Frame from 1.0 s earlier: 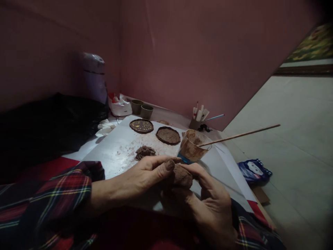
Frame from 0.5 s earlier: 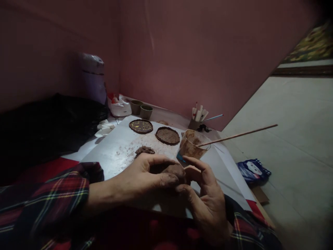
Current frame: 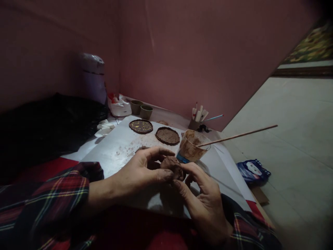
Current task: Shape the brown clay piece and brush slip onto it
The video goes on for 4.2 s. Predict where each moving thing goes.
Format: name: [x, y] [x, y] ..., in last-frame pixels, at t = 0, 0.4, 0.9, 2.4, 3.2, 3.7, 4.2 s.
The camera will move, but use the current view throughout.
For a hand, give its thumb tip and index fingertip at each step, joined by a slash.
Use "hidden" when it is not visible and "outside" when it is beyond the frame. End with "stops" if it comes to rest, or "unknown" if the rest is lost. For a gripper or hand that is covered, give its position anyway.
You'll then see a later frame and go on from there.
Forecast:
brown clay piece: [172, 169] [171, 171] [173, 173] [174, 177] [173, 176] [175, 178] [176, 173]
left hand: [177, 173]/[176, 161] [177, 174]/[176, 166] [177, 166]/[182, 160] [181, 174]/[186, 167] [177, 167]/[181, 160] [175, 166]/[181, 158] [180, 177]/[183, 160]
right hand: [175, 179]/[174, 170] [178, 181]/[172, 173] [181, 177]/[175, 167] [183, 181]/[177, 169] [174, 185]/[176, 164] [172, 185]/[172, 168] [178, 180]/[180, 161]

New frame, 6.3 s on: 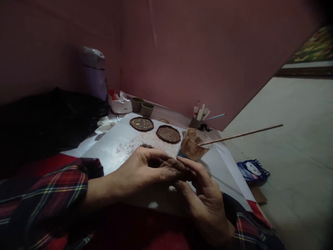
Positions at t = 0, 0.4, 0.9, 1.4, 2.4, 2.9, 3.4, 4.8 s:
left hand: [181, 173]/[184, 169] [180, 170]/[185, 167] [176, 164]/[186, 161] [176, 165]/[185, 160] [180, 184]/[179, 174] [179, 180]/[181, 162] [176, 182]/[178, 173] [176, 178]/[175, 180]
right hand: [178, 180]/[179, 159] [177, 181]/[180, 159] [182, 176]/[182, 158] [182, 175]/[182, 156] [180, 177]/[176, 166] [181, 174]/[178, 165] [179, 175]/[177, 165] [181, 173]/[178, 162]

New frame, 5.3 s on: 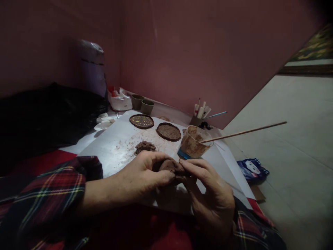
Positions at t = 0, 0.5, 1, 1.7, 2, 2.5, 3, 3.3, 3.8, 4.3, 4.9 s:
left hand: [176, 178]/[177, 177] [178, 179]/[180, 176] [178, 181]/[183, 179] [180, 170]/[188, 179] [180, 167]/[183, 181] [183, 170]/[182, 179] [181, 173]/[184, 179] [182, 168]/[185, 177] [183, 173]/[180, 173] [180, 166]/[180, 170] [180, 170]/[179, 168]

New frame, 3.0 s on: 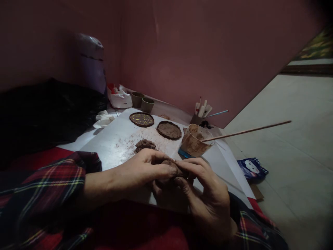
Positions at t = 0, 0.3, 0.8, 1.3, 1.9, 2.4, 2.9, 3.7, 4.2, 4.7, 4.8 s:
brown clay piece: [172, 173] [173, 172] [172, 171] [172, 166] [168, 164] [171, 166] [169, 165] [171, 167] [166, 169] [172, 165] [172, 166]
left hand: [181, 169]/[183, 175] [182, 163]/[185, 173] [183, 169]/[180, 169] [180, 162]/[180, 166] [180, 166]/[179, 164] [175, 176]/[184, 159] [181, 167]/[180, 166] [180, 162]/[186, 161] [178, 160]/[175, 166] [175, 167]/[184, 160] [175, 164]/[184, 161]
right hand: [180, 176]/[176, 166] [181, 174]/[177, 164] [182, 177]/[180, 161] [184, 170]/[182, 160] [183, 170]/[177, 161] [184, 175]/[183, 164] [182, 174]/[183, 158] [182, 171]/[178, 158] [174, 178]/[168, 154] [184, 170]/[182, 152] [183, 169]/[180, 154]

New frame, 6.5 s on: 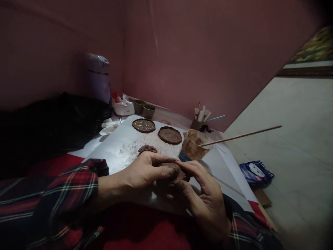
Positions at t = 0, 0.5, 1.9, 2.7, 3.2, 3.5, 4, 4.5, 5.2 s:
brown clay piece: [171, 174] [172, 171] [172, 170] [176, 175] [172, 177] [174, 175] [176, 181] [173, 177] [181, 174]
left hand: [179, 168]/[186, 168] [176, 160]/[180, 158] [174, 156]/[175, 151] [181, 165]/[185, 169] [178, 171]/[182, 178] [176, 158]/[183, 162] [182, 173]/[187, 166] [179, 167]/[184, 167] [181, 187]/[191, 160]
right hand: [179, 179]/[175, 166] [178, 174]/[175, 164] [177, 174]/[176, 164] [184, 177]/[181, 169] [175, 184]/[175, 174] [180, 179]/[178, 172] [181, 184]/[180, 174] [179, 179]/[177, 171] [191, 171]/[189, 164]

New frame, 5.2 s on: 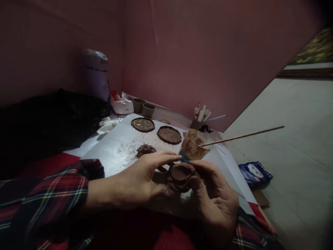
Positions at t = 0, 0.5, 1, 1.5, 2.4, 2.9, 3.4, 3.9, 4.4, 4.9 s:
brown clay piece: [181, 177] [180, 179] [193, 179] [176, 184] [177, 176] [174, 173] [178, 176] [182, 179] [173, 180] [170, 179]
left hand: [180, 191]/[191, 162] [163, 184]/[185, 169] [164, 137]/[162, 150] [169, 153]/[167, 164] [176, 175]/[178, 179] [173, 170]/[174, 176] [174, 162]/[180, 168] [175, 186]/[185, 165] [181, 194]/[172, 181] [174, 182]/[174, 167]
right hand: [191, 173]/[189, 166] [190, 174]/[187, 167] [205, 179]/[203, 167] [182, 181]/[179, 172] [185, 170]/[181, 165] [182, 175]/[179, 163] [187, 170]/[185, 163] [187, 166]/[179, 164] [182, 175]/[180, 171] [170, 193]/[177, 167]

